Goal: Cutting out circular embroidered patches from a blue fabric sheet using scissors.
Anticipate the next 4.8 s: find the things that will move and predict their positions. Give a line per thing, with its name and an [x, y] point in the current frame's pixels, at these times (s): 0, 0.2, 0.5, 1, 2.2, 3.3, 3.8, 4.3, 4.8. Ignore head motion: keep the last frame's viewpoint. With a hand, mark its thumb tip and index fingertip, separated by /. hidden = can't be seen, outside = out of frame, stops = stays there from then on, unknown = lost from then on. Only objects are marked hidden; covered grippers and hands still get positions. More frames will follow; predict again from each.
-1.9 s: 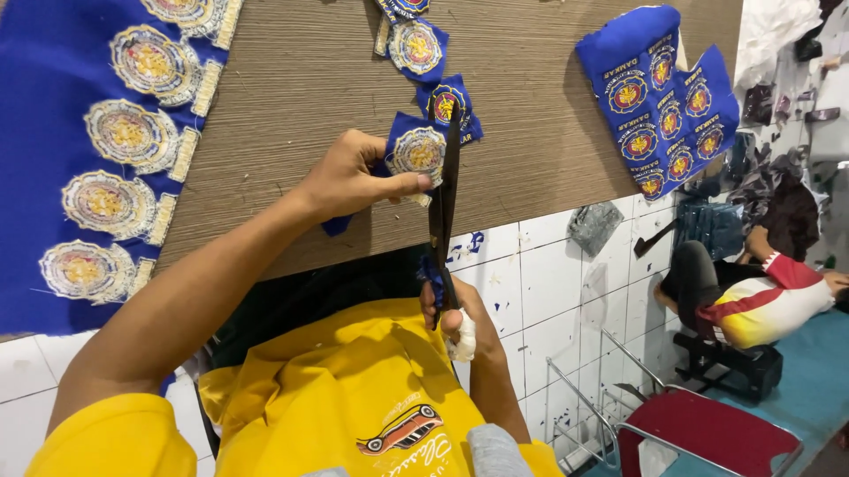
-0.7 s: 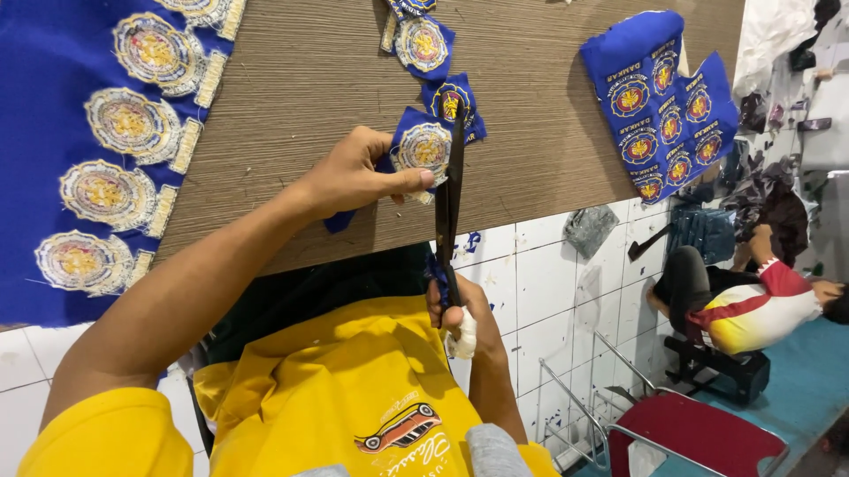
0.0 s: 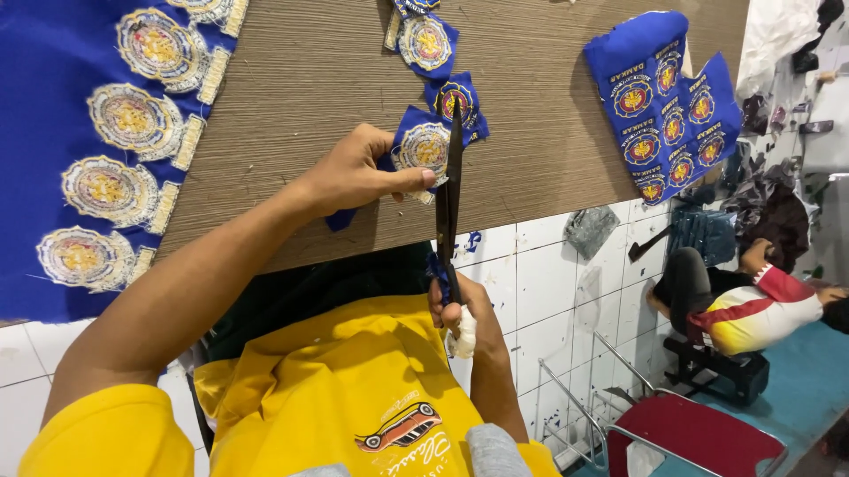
embroidered patch on blue fabric: [423, 151] [425, 151] [425, 153] [424, 154] [416, 171] [414, 170] [410, 176] stops
left hand: [435, 180]/[430, 180] [437, 175]/[431, 175] [438, 176]/[432, 174] [439, 163]/[437, 151] [430, 175]/[430, 164] [429, 169]/[423, 169] [430, 168]/[421, 163] stops

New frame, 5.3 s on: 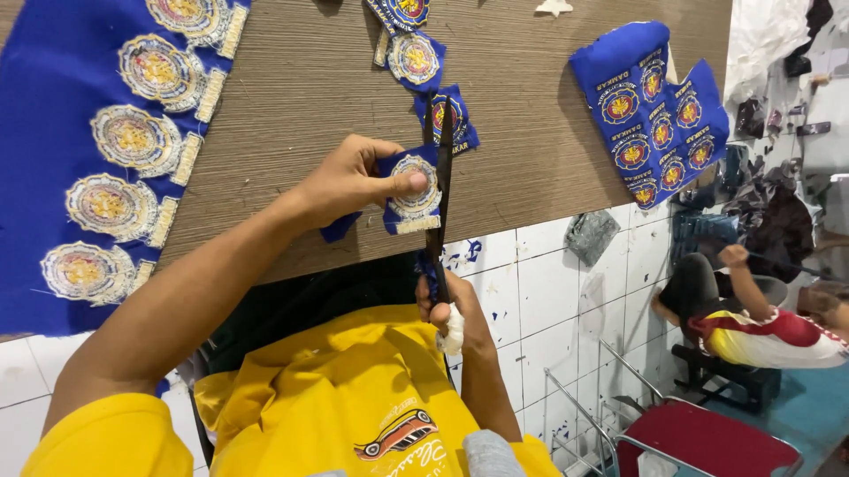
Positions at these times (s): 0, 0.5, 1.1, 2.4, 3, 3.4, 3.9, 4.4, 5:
large black scissors: [438, 219] [437, 219] [439, 220] [457, 209] [437, 229] stops
embroidered patch on blue fabric: [413, 188] [413, 189] [411, 184] [411, 175] [401, 152] [406, 163] stops
left hand: [427, 182]/[421, 181] [429, 183]/[426, 185] [430, 178]/[425, 175] [431, 184]/[430, 166] [426, 166]/[416, 146] [422, 176]/[420, 161] stops
right hand: [438, 318]/[420, 299] [434, 317]/[421, 298] [441, 314]/[420, 298] [447, 294]/[426, 284] [448, 336]/[433, 317] [460, 327]/[439, 320] stops

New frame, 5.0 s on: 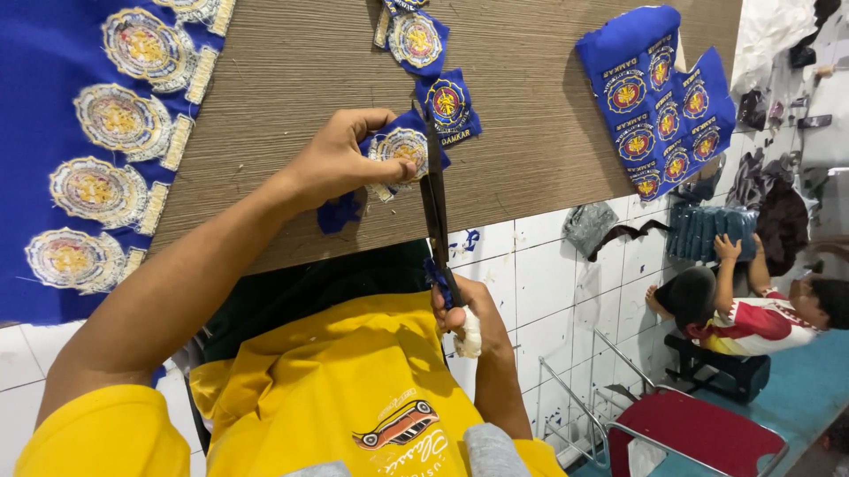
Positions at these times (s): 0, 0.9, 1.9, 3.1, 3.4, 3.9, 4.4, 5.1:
large black scissors: [435, 223] [438, 214] [436, 210] [434, 217] [436, 214] [425, 201] stops
embroidered patch on blue fabric: [402, 154] [408, 162] [402, 163] [395, 159] [396, 157] [385, 140] [387, 142] [390, 149]
left hand: [417, 171]/[412, 148] [431, 174]/[422, 172] [425, 173]/[414, 175] [414, 171]/[409, 162] [412, 172]/[409, 161] [411, 156]/[404, 148] [411, 156]/[403, 153] [416, 161]/[408, 158]
right hand: [453, 325]/[436, 308] [451, 318]/[424, 297] [446, 311]/[422, 296] [442, 314]/[431, 303] [452, 317]/[436, 298] [445, 300]/[426, 288] stops

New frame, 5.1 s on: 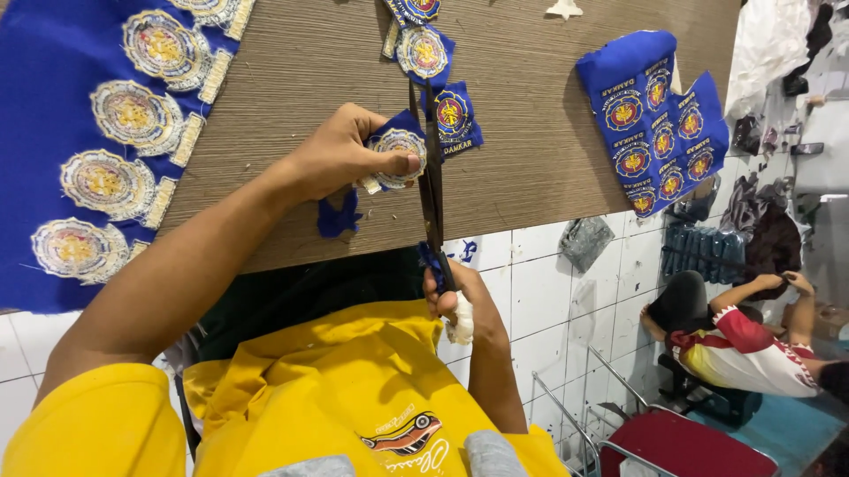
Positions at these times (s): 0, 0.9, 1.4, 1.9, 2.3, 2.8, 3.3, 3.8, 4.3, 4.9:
left hand: [420, 166]/[411, 163] [418, 156]/[411, 157] [421, 157]/[411, 168] [421, 163]/[409, 159] [414, 168]/[404, 164] [410, 163]/[399, 167] [422, 158]/[414, 165] [420, 155]/[412, 164] [422, 144]/[419, 136] [423, 148]/[416, 149]
right hand: [444, 308]/[425, 291] [442, 305]/[423, 289] [438, 296]/[417, 286] [444, 302]/[426, 289] [443, 309]/[423, 291] [440, 305]/[422, 290] [425, 294]/[415, 279] [417, 284]/[407, 278] [438, 294]/[410, 279] [443, 287]/[411, 275]

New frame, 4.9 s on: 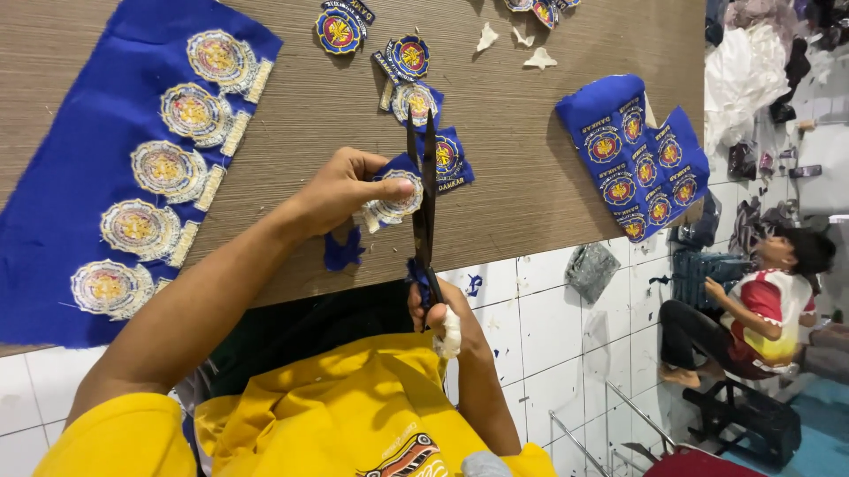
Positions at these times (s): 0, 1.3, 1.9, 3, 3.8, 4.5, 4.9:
large black scissors: [423, 228] [425, 233] [446, 229] [460, 228] [449, 234] stops
embroidered patch on blue fabric: [394, 192] [388, 181] [388, 172] [388, 170] [379, 166] [375, 169] [382, 172]
left hand: [416, 187]/[411, 189] [415, 181]/[405, 172] [401, 162]/[391, 143] [404, 157]/[397, 134] [397, 163]/[382, 120] [399, 166]/[384, 123] [399, 166]/[387, 137]
right hand: [441, 314]/[412, 306] [436, 322]/[420, 311] [419, 297]/[462, 298] [432, 296]/[472, 301] [432, 304]/[471, 305] [432, 313]/[472, 315] [418, 313]/[443, 312]

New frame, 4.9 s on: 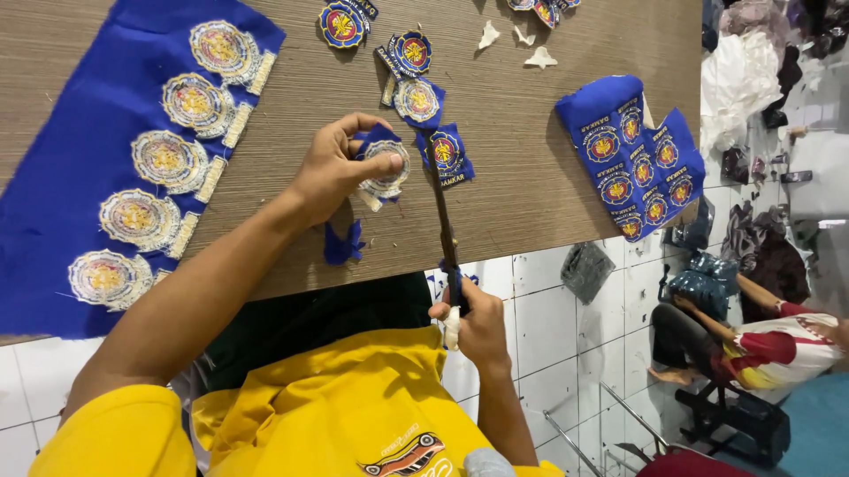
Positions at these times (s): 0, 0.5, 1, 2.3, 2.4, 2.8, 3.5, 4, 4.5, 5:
large black scissors: [446, 232] [450, 232] [490, 218] [524, 190] [529, 192] [524, 185] [495, 170] [511, 183] [447, 273] [419, 329]
embroidered patch on blue fabric: [383, 166] [394, 162] [412, 182] [394, 279] [392, 275] [388, 272] [375, 272] [350, 256] [332, 257] [339, 252]
left hand: [401, 160]/[389, 131] [410, 175]/[404, 116] [426, 212]/[423, 158] [373, 241]/[377, 241] [296, 203]/[335, 191] [374, 300]/[360, 238] [370, 282]/[360, 276] [363, 274]/[353, 274] [352, 277]/[345, 278] [374, 273]/[357, 264]
right hand: [417, 308]/[442, 307] [425, 305]/[432, 302] [458, 293]/[447, 283] [408, 261]/[437, 270] [407, 261]/[435, 274] [400, 261]/[431, 271] [400, 259]/[421, 261] [437, 270]/[435, 264] [408, 349]/[402, 336] [453, 430]/[434, 404]

